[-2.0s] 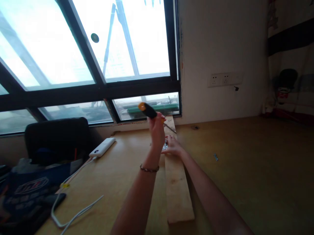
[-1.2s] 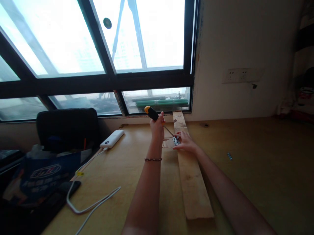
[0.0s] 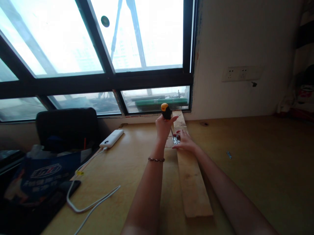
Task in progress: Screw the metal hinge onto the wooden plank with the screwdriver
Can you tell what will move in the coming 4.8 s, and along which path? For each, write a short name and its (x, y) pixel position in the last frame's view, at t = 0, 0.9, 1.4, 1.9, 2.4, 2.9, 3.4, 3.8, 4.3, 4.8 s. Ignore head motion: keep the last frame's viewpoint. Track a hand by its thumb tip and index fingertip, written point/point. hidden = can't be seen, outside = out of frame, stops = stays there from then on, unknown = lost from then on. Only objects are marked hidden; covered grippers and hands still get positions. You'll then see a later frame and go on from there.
black and yellow screwdriver: (168, 117) (165, 118) (165, 118) (163, 119) (163, 118) (155, 117) (153, 116) (152, 116) (157, 117) (161, 117)
left hand: (176, 117)/(171, 120) (171, 120)/(166, 117) (171, 122)/(165, 117) (173, 120)/(164, 122) (169, 122)/(166, 116) (158, 120)/(156, 114) (156, 119)/(154, 113) (156, 119)/(153, 114) (161, 119)/(160, 114) (164, 120)/(165, 114)

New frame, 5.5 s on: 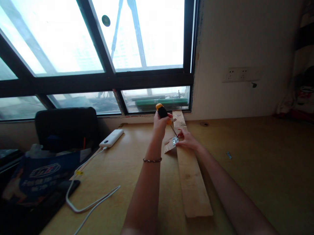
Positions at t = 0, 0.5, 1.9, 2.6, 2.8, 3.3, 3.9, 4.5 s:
black and yellow screwdriver: (165, 116) (169, 116) (173, 117) (175, 118) (176, 118) (173, 117) (176, 118) (164, 112)
left hand: (170, 118)/(167, 113) (175, 120)/(169, 115) (177, 123)/(170, 108) (180, 123)/(175, 117) (179, 124)/(176, 116) (179, 121)/(173, 117) (180, 122)/(178, 115) (171, 118)/(168, 111)

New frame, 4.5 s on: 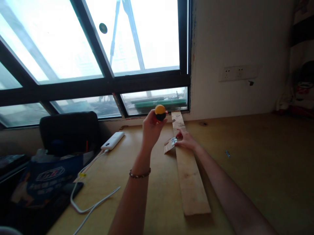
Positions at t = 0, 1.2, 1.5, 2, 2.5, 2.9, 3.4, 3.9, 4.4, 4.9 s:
black and yellow screwdriver: (160, 114) (154, 165) (152, 165) (152, 160) (150, 161) (157, 157) (160, 154) (153, 151) (154, 150) (151, 159)
left hand: (167, 120)/(164, 113) (149, 166)/(158, 164) (150, 164)/(157, 162) (170, 156)/(173, 151) (166, 170)/(174, 165) (156, 176)/(164, 173) (165, 166)/(172, 164) (154, 160)/(158, 155) (162, 161)/(165, 154) (169, 145)/(171, 143)
right hand: (175, 144)/(175, 130) (226, 153)/(223, 150) (226, 152)/(224, 151) (226, 152)/(224, 151) (225, 151)/(223, 152) (226, 152)/(224, 151) (228, 152)/(224, 152) (228, 152)/(224, 151) (226, 151)/(223, 150) (215, 147)/(212, 146)

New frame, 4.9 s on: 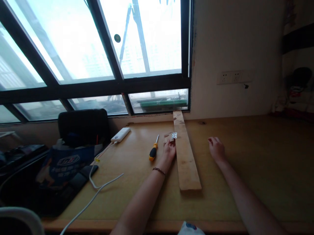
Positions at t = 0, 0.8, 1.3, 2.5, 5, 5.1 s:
left hand: (169, 139)/(171, 137) (173, 139)/(173, 137) (173, 139)/(173, 137) (173, 139)/(172, 137) (167, 142)/(168, 142) (168, 146)/(166, 144)
right hand: (209, 141)/(208, 141) (174, 134)/(175, 132) (174, 136)/(173, 135) (219, 147)/(217, 146) (172, 141)/(173, 131) (172, 142)/(173, 131)

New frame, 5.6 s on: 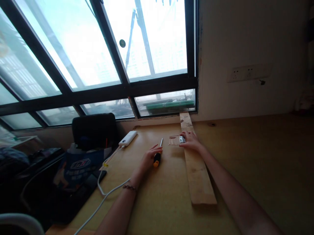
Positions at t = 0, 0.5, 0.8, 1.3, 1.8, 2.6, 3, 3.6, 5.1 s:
black and yellow screwdriver: (158, 155) (158, 148) (146, 121) (160, 124) (163, 124) (168, 123) (171, 122) (175, 122) (175, 120)
left hand: (156, 156)/(163, 152) (157, 149)/(158, 143) (151, 116)/(148, 117) (165, 117)/(161, 121) (167, 117)/(165, 122) (173, 118)/(170, 120) (178, 121)/(175, 120) (180, 128)/(173, 118) (180, 125)/(172, 113)

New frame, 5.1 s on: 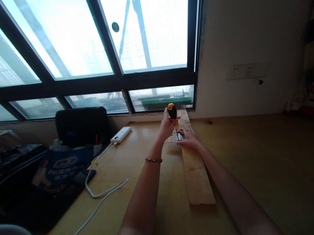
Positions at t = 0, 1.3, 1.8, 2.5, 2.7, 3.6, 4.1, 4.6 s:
black and yellow screwdriver: (174, 116) (156, 115) (160, 115) (168, 117) (168, 117) (175, 118) (176, 120) (174, 117)
left hand: (180, 122)/(170, 109) (163, 116)/(155, 110) (167, 116)/(161, 110) (175, 119)/(169, 114) (175, 119)/(170, 114) (179, 123)/(177, 114) (186, 124)/(178, 118) (182, 122)/(175, 115)
right hand: (178, 144)/(179, 132) (178, 144)/(178, 132) (181, 141)/(181, 128) stops

